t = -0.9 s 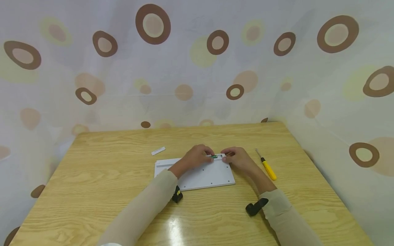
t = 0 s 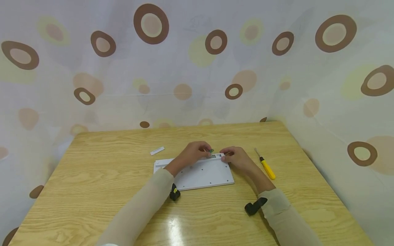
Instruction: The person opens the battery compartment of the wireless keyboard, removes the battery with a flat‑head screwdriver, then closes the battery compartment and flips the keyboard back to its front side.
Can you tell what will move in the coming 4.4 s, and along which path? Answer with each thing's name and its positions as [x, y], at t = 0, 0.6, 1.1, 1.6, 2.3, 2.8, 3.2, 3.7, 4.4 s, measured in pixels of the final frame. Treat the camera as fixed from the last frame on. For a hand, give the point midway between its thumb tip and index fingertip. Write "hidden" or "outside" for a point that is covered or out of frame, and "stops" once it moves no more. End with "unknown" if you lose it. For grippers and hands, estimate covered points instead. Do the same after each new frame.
green battery: [209, 151] [201, 147] [194, 146] stops
left hand: [215, 151] [206, 148] [197, 146] [197, 147] [197, 146] [192, 147] [180, 147] [167, 146] [164, 149]

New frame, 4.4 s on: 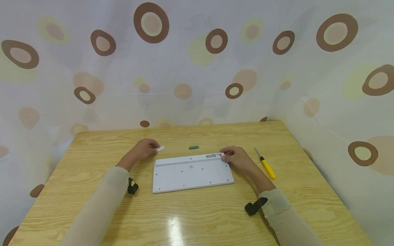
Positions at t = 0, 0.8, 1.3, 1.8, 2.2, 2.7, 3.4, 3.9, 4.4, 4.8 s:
white battery cover: [158, 150] [159, 150] [167, 147] [186, 146] [201, 149] [214, 155] [215, 156] [215, 156] [215, 156] hidden
left hand: [164, 148] [165, 149] [173, 145] [191, 144] [206, 147] [218, 151] [218, 153] [219, 153] [219, 152] [224, 153]
right hand: [225, 154] [225, 154] [225, 153] [225, 154] [225, 153] [225, 153] [225, 153] [225, 153] [226, 153] [233, 160]

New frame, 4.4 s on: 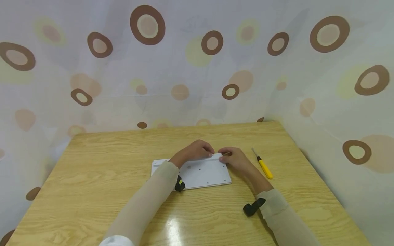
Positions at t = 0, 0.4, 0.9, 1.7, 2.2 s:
white wireless keyboard: [191, 173] [191, 173] [191, 173] [200, 163] [203, 152]
left hand: [217, 153] [221, 153] [225, 155] [227, 139] [224, 120]
right hand: [223, 154] [230, 160] [231, 172] [235, 158] [236, 141]

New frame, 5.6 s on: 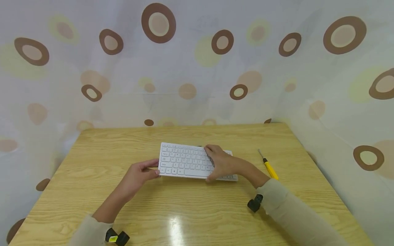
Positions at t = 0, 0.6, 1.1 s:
left hand: [166, 163] [166, 173] [166, 175]

